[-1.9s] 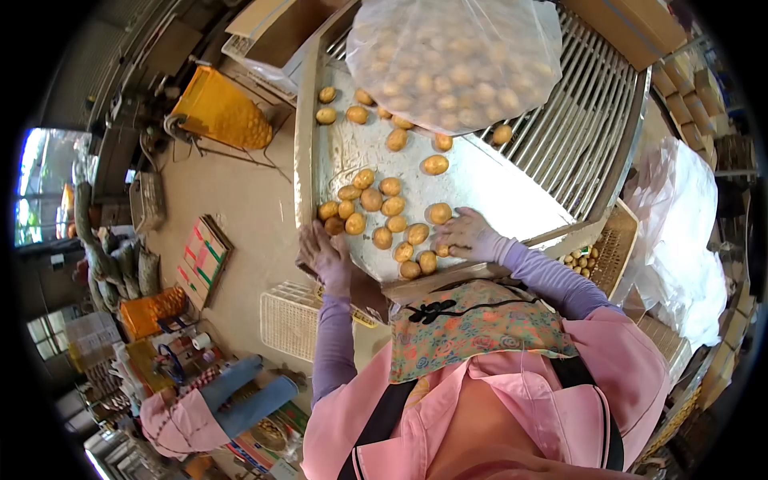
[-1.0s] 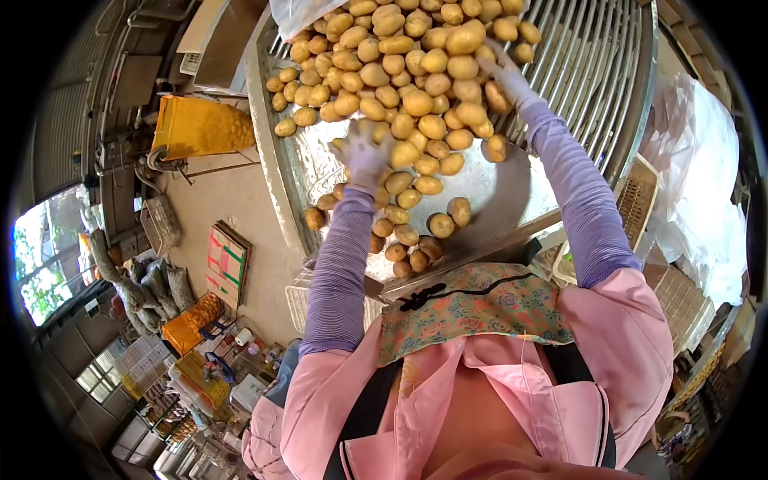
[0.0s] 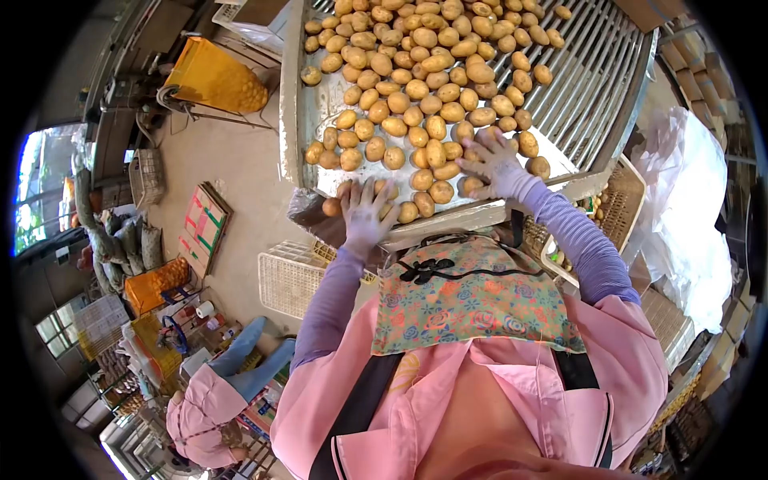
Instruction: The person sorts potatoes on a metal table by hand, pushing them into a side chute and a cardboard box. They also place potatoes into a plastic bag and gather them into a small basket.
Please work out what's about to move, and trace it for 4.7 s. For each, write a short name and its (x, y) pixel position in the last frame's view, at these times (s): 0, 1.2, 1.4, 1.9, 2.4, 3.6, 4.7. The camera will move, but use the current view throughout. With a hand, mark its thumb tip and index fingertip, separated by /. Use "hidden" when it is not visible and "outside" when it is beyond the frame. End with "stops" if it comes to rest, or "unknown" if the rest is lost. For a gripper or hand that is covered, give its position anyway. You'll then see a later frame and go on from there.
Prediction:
pile of loose potatoes: (420, 102) (417, 93) (419, 96) (430, 83) (420, 90) (416, 70) (431, 75)
left hand: (394, 201)/(392, 175) (398, 195)/(385, 162) (356, 185)/(337, 161) (390, 146)/(370, 118) (406, 187)/(399, 160) (454, 145)/(444, 114) (389, 129)/(375, 101)
right hand: (467, 191)/(453, 159) (440, 164)/(426, 136) (404, 210)/(389, 187) (503, 124)/(506, 98) (466, 177)/(457, 137) (445, 67)/(441, 43) (495, 113)/(492, 103)

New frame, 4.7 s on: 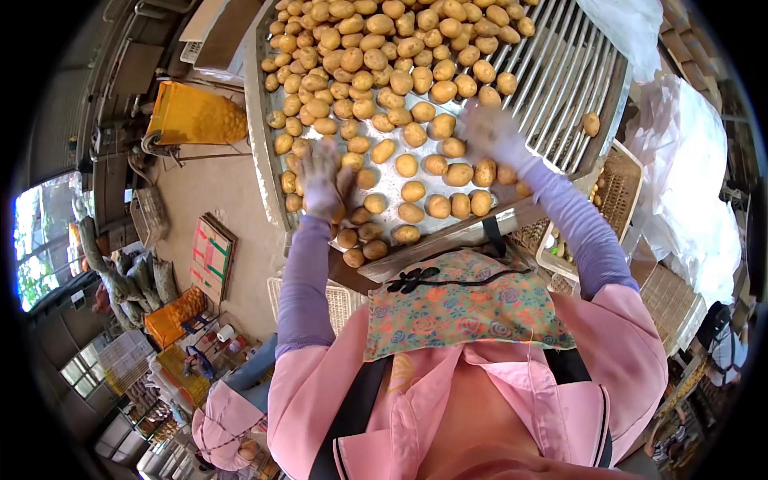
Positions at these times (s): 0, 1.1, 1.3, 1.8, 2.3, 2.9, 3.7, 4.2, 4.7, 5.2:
pile of loose potatoes: (390, 102) (370, 114) (368, 123) (379, 116) (376, 149) (369, 109) (374, 101) (376, 74) (410, 9) (411, 9)
oval yellow potato: (590, 124) (590, 124) (590, 124) (561, 137) hidden hidden hidden hidden hidden hidden
left hand: (359, 165)/(340, 138) (324, 189)/(304, 173) (383, 181)/(363, 155) (398, 134)/(387, 110) (355, 250)/(348, 227) (370, 197)/(361, 169) (396, 221)/(391, 192) (334, 176)/(313, 159) (361, 12)/outside (347, 8)/outside
right hand: (463, 132)/(459, 120) (370, 255)/(351, 249) (441, 177)/(432, 165) (541, 132)/(552, 111) (451, 225)/(448, 168) (446, 156)/(442, 140) (417, 153)/(408, 112) (391, 246)/(372, 230) outside outside

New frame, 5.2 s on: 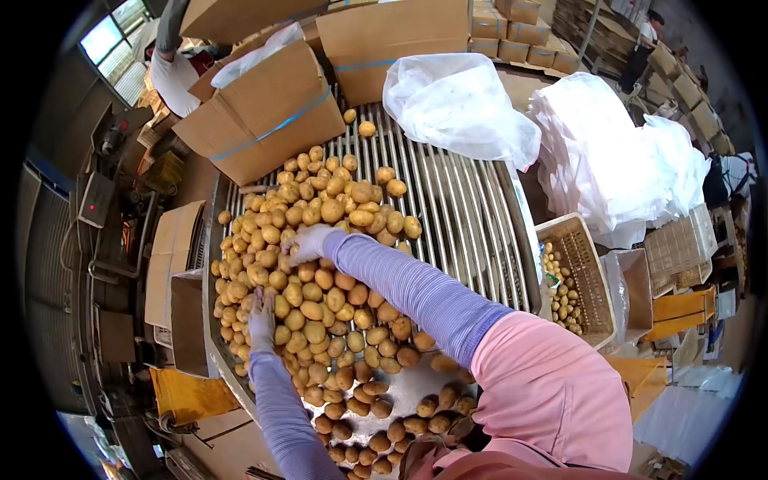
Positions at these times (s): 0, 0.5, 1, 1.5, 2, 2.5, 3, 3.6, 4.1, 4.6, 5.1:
pile of loose potatoes: (318, 282) (331, 337) (338, 382) (362, 427) (359, 428) (354, 423) (345, 410) (347, 415) (349, 420) (364, 431) (364, 419)
left hand: (271, 303)/(265, 288) (360, 391)/(328, 384) (395, 420)/(366, 412) (377, 470)/(355, 464) (412, 472)/(395, 463) (402, 446)/(391, 440) (350, 459)/(335, 455) (369, 467)/(354, 462) (382, 442)/(350, 440) (446, 455)/(411, 450) (443, 445)/(417, 437)
right hand: (292, 267)/(287, 251) (371, 390)/(349, 369) (425, 427)/(400, 416) (446, 450)/(423, 442) (450, 437)/(429, 439) (445, 453)/(429, 458) (427, 464)/(405, 464) (400, 428)/(371, 416) (431, 438)/(416, 420) (438, 468)/(413, 455) (438, 440)/(424, 432)

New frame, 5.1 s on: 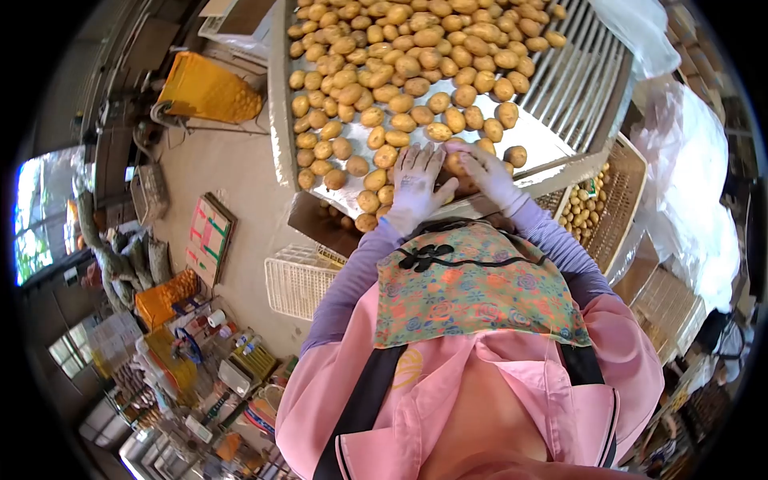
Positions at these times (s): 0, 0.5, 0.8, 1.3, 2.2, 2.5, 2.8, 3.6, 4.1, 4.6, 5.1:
pile of loose potatoes: (414, 78) (417, 75) (425, 56) (429, 55) (430, 59) (421, 76) (428, 78) (424, 76) (396, 65) (411, 73) (419, 84)
left hand: (449, 183)/(437, 149) (357, 182)/(344, 174) (409, 144)/(393, 119) (341, 160)/(331, 136) (401, 117)/(374, 94) (391, 192)/(383, 166) (337, 167)/(330, 145) (327, 161)/(319, 152) (391, 196)/(381, 167) (411, 139)/(394, 117) (333, 183)/(322, 167)
right hand: (462, 157)/(450, 143) (443, 183)/(431, 173) (415, 201)/(405, 197) (431, 198)/(405, 175) (440, 146)/(429, 125) (478, 154)/(466, 108) (423, 189)/(405, 155) (408, 210)/(383, 180) (437, 72)/(433, 44) (451, 174)/(428, 147) (431, 201)/(407, 155)

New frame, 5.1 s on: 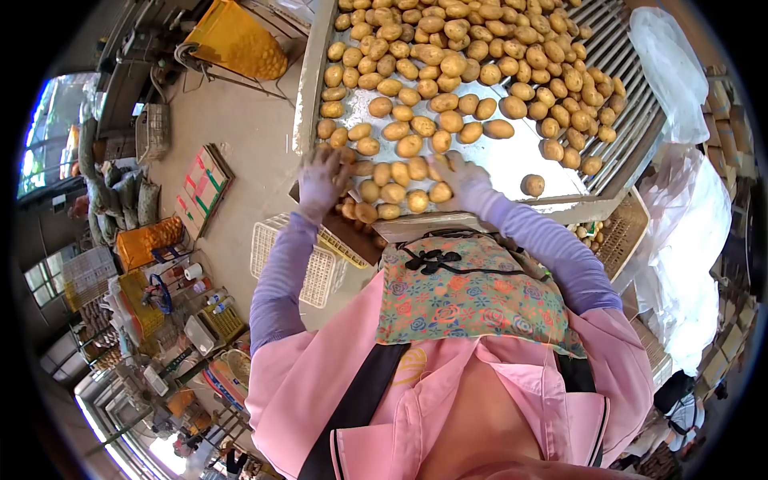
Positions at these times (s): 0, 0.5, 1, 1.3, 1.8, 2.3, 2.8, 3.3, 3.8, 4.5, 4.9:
plastic-lined cardboard box: hidden hidden hidden hidden hidden hidden hidden hidden hidden (411, 348) (425, 336)
pile of loose potatoes: (462, 90) (461, 81) (465, 77) (463, 84) (465, 74) (460, 80) (424, 67) (427, 60) (399, 63) (384, 106) (385, 112)
left hand: (350, 165)/(343, 146) (404, 173)/(408, 143) (429, 129)/(411, 103) (389, 192)/(390, 169) (437, 126)/(423, 104) (369, 172)/(377, 149) (434, 162)/(432, 146) (347, 151)/(345, 147) (419, 199)/(414, 189) (422, 335)/(428, 337) (421, 295)/(437, 293)
right hand: (443, 206)/(431, 155) (544, 112)/(552, 88) (470, 144)/(470, 118) (533, 179)/(541, 132) (428, 204)/(413, 170) (507, 135)/(519, 107) (496, 167)/(491, 132) (403, 209)/(392, 156) (470, 72)/(470, 44) (369, 207)/(341, 191) (365, 205)/(344, 199)

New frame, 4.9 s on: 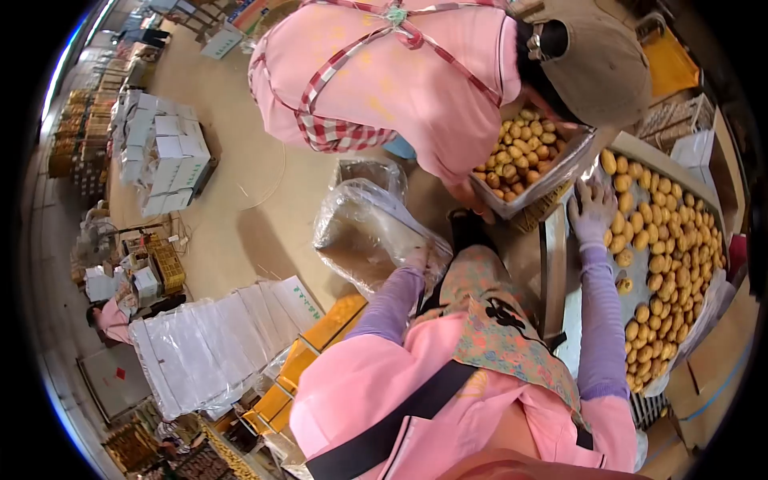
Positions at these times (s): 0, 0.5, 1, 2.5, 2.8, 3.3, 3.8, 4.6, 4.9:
plastic-lined cardboard box: (376, 238) (385, 220) (502, 152) (579, 144) (579, 144) (579, 144) (579, 144) (524, 158) (519, 150)
pile of loose potatoes: (660, 246) (671, 253) (661, 246) (660, 264) (654, 282) (645, 300) (637, 287) (631, 254) (636, 266)
left hand: (432, 233)/(430, 249) (427, 229)/(422, 236) (517, 209)/(507, 210) (638, 222)/(646, 215) (662, 255)/(668, 235) (593, 272)/(607, 278) (614, 265)/(634, 254) (481, 170)/(473, 167) (497, 151)/(485, 141)
right hand: (573, 198)/(580, 176) (576, 207)/(581, 187) (578, 208)/(584, 187) (621, 339)/(628, 339) (644, 346)/(646, 370) (611, 330)/(617, 327) (631, 350)/(633, 361) (595, 309)/(620, 297) (581, 323)/(605, 327)

